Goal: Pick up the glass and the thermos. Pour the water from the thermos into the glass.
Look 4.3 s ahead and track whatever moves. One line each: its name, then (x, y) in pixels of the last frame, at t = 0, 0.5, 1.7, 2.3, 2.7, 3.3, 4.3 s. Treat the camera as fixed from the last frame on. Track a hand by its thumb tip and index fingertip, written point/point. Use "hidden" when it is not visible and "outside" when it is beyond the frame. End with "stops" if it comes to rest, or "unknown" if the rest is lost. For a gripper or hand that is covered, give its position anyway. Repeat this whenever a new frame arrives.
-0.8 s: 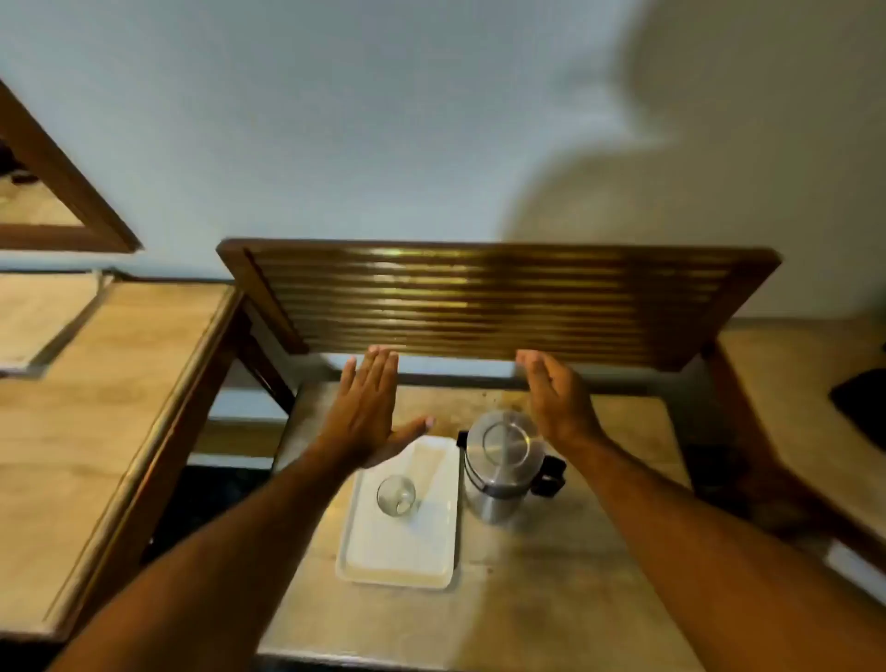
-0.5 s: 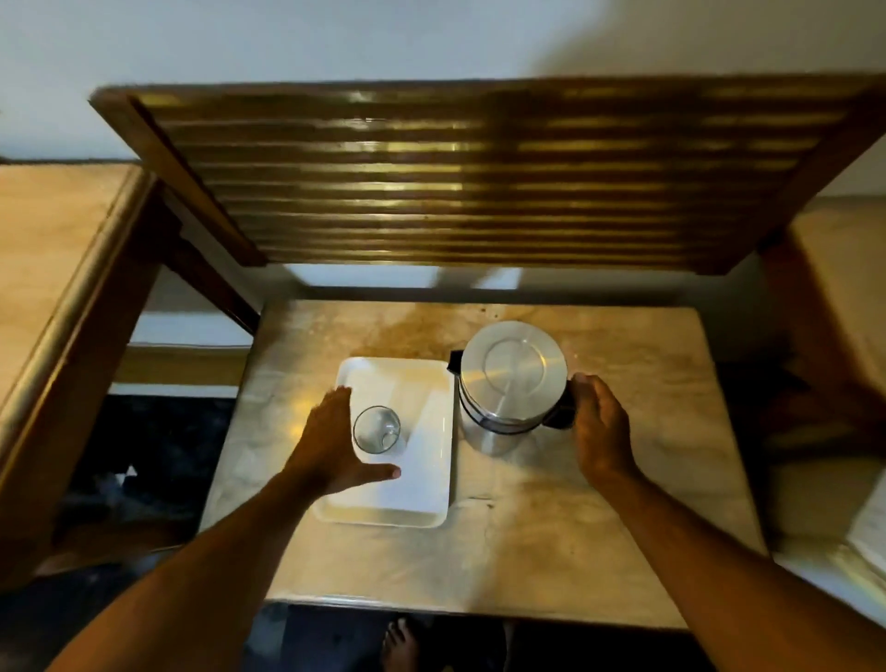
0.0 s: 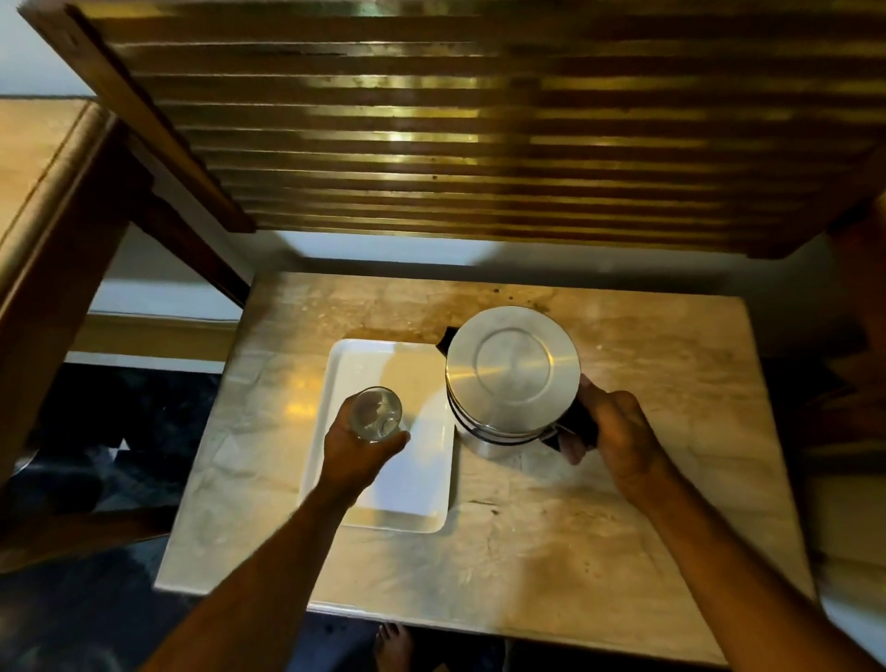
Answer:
clear drinking glass: (375, 416) (258, 389) hidden hidden hidden hidden hidden
tall steel thermos with blue handle: (509, 387) (531, 449) hidden hidden hidden hidden hidden
left hand: (410, 438)/(377, 402) (330, 427)/(287, 377) unknown
right hand: (578, 372)/(566, 443) (636, 305)/(605, 368) unknown

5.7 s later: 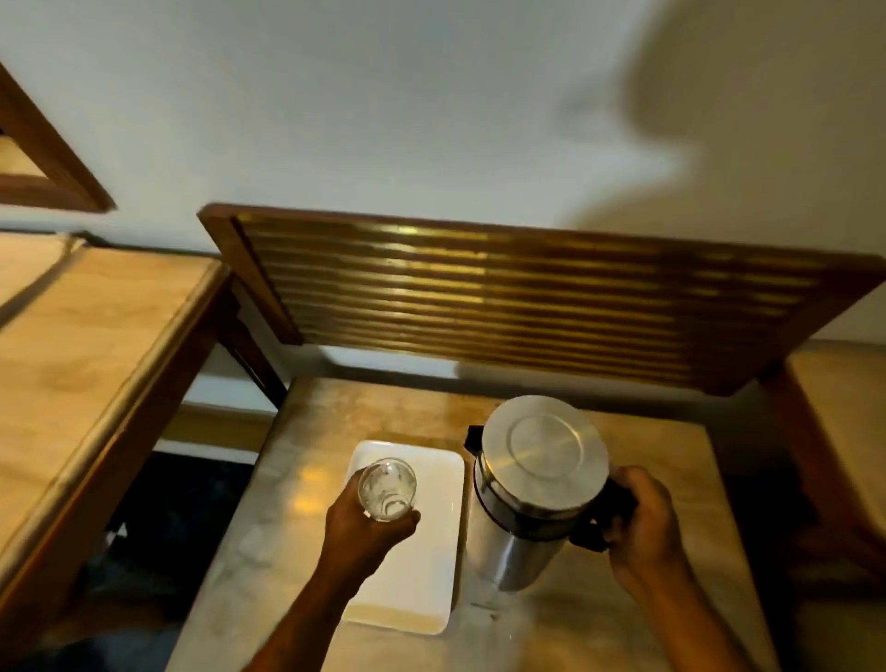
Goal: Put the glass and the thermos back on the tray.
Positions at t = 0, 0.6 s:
clear drinking glass: (388, 492) (413, 525)
tall steel thermos with blue handle: (533, 489) (520, 505)
left hand: (416, 529)/(394, 485) (442, 547)/(414, 511)
right hand: (611, 471)/(604, 504) (578, 504)/(577, 529)

